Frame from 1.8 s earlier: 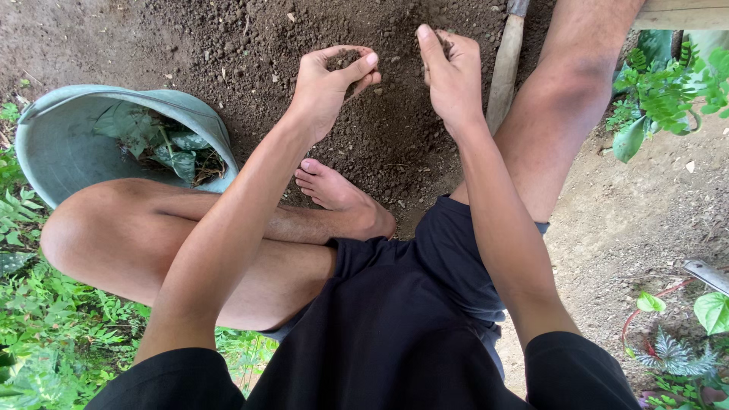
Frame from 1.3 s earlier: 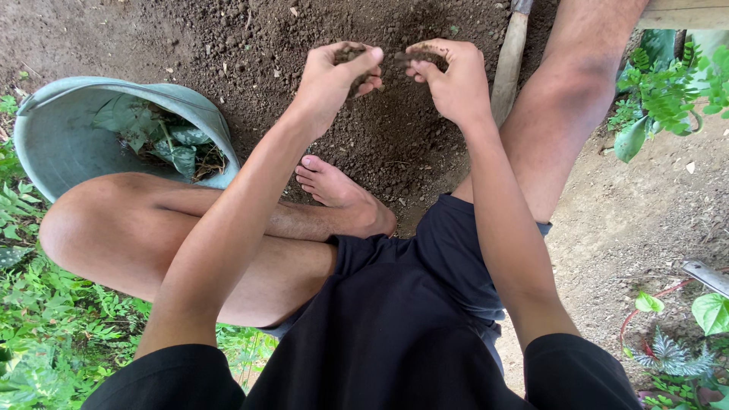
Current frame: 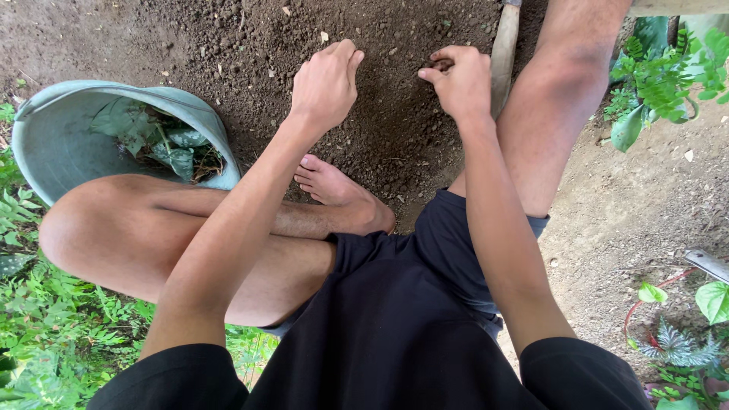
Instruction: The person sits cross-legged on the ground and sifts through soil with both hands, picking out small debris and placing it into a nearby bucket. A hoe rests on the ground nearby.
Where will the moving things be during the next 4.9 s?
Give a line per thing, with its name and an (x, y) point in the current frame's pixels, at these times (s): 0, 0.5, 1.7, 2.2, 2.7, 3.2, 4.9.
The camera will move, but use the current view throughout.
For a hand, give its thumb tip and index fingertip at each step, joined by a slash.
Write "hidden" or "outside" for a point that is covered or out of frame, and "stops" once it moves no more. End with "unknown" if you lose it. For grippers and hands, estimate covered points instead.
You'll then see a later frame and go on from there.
handful of dark soil: (393, 91) (372, 78) (390, 90) (390, 90) (380, 67) (379, 76) (360, 34)
left hand: (358, 51)/(346, 65) (376, 87)/(369, 77) (378, 90)/(378, 77) (374, 58)/(360, 72) (376, 48)/(365, 70) (376, 67)/(377, 72) (344, 10)/outside
right hand: (424, 72)/(434, 58) (420, 40)/(419, 37) (418, 40)/(414, 39) (414, 45)/(411, 62) (391, 58)/(400, 77) (389, 76)/(386, 62) outside

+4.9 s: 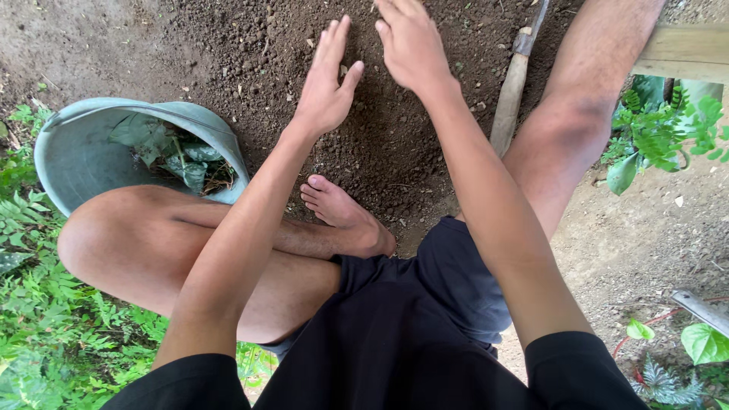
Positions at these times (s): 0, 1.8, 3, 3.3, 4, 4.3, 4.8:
small piece of debris: hidden hidden hidden hidden (402, 126) (388, 126) (134, 144)
left hand: (367, 52)/outside (375, 87)/(370, 75) (374, 87)/(369, 77) (374, 86)/(369, 77) (399, 122)/(411, 133) (388, 117)/(392, 115) (153, 123)/(130, 119)

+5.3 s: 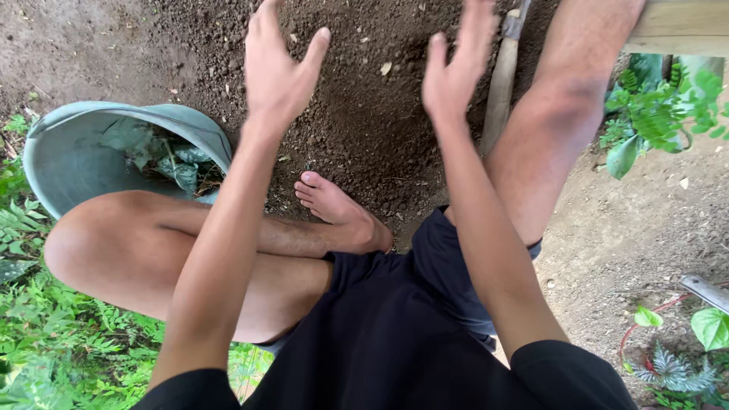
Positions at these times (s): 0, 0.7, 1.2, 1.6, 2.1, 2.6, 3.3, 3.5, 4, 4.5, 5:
handful of dark soil: (370, 97) (379, 73) (353, 120) (376, 95) (407, 104) hidden hidden hidden hidden hidden hidden
left hand: (317, 24)/outside (340, 8)/(347, 40) (346, 73)/(363, 85) (382, 85)/(396, 84) (390, 92)/(399, 82) (383, 88)/(401, 95) (384, 110)/(394, 113) (391, 103)/(397, 108) (382, 100)/(395, 105) (393, 121)/(397, 131) (394, 107)/(396, 110)
right hand: (428, 31)/outside (418, 16)/(401, 37) (408, 88)/(403, 59) (412, 93)/(408, 77) (411, 83)/(407, 87) (397, 102)/(393, 85) (390, 115)/(374, 99) (395, 109)/(389, 95) (397, 106)/(391, 93) (392, 130)/(380, 107) (393, 121)/(395, 91)

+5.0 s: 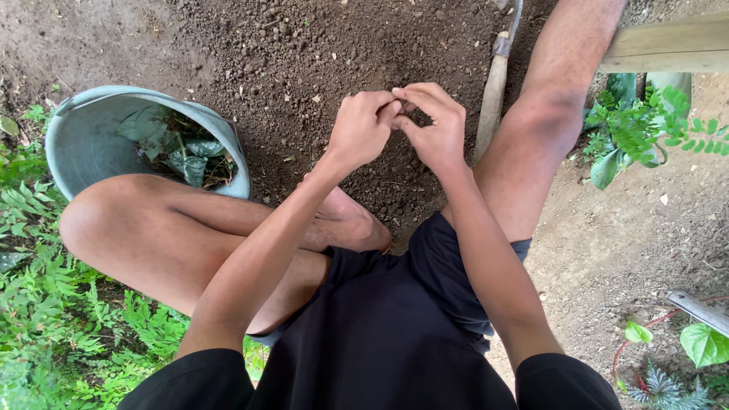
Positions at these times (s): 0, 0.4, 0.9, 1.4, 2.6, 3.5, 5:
left hand: (396, 105)/(398, 109) (396, 99)/(408, 109) (388, 110)/(399, 117) (387, 121)/(389, 123) (375, 81)/(383, 84) (373, 103)/(376, 104) (353, 74)/(350, 96)
right hand: (395, 119)/(398, 89) (403, 107)/(399, 91) (399, 117)/(399, 111) (387, 128)/(400, 121) (386, 95)/(384, 78) (386, 113)/(389, 105) (405, 84)/(406, 67)

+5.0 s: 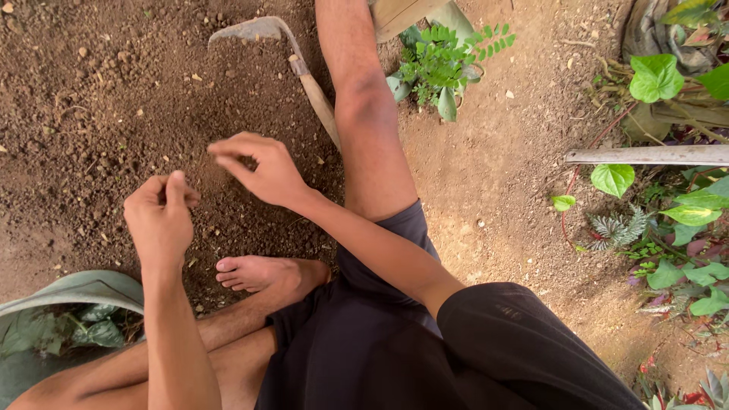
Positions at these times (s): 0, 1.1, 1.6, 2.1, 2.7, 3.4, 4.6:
handful of dark soil: hidden (222, 170) (202, 179) (215, 166) (213, 176) (222, 178) (208, 189)
left hand: (176, 175)/(188, 191) (181, 171)/(200, 164) (172, 167)/(187, 163) (211, 155)/(217, 158) (210, 167)/(220, 170) (214, 166)/(229, 180) (229, 183)/(227, 186)
right hand: (222, 158)/(214, 143) (242, 134)/(247, 146) (246, 128)/(231, 117) (232, 161)/(210, 139) (226, 166)/(218, 159) (224, 180)/(222, 170) (231, 187)/(211, 180)

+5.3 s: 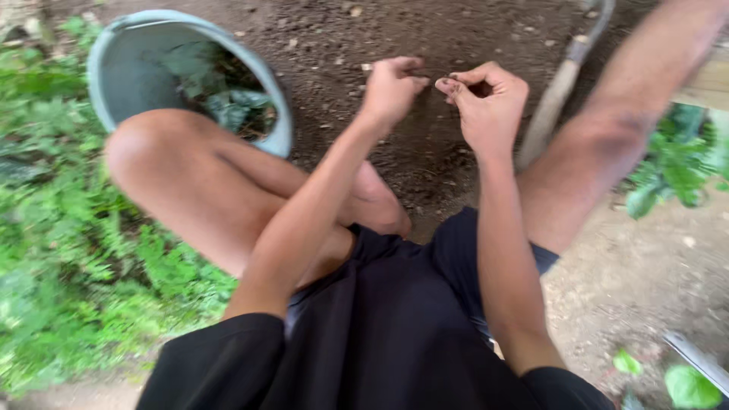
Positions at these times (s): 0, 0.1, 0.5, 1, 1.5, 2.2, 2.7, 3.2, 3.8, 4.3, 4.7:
handful of dark soil: hidden hidden hidden (426, 116) (440, 109) (435, 108) (422, 87) (435, 94) (429, 85) (442, 84) (445, 84)
left hand: (418, 77)/(421, 60) (426, 78)/(425, 66) (402, 55)/(372, 33) (393, 85)/(373, 69) (430, 92)/(433, 90) (435, 76)/(453, 80) (440, 66)/(445, 87) (437, 74)/(455, 79) (441, 77)/(446, 79) (443, 86)/(446, 93) (438, 69)/(433, 94)
right hand: (442, 74)/(446, 75) (395, 80)/(395, 79) (324, 63)/(320, 15) (471, 105)/(497, 97) (464, 98)/(465, 84) (504, 86)/(498, 78) (482, 84)/(477, 73) (459, 93)/(457, 72) (447, 95)/(449, 71) (449, 91)/(449, 83) (468, 81)/(463, 77)

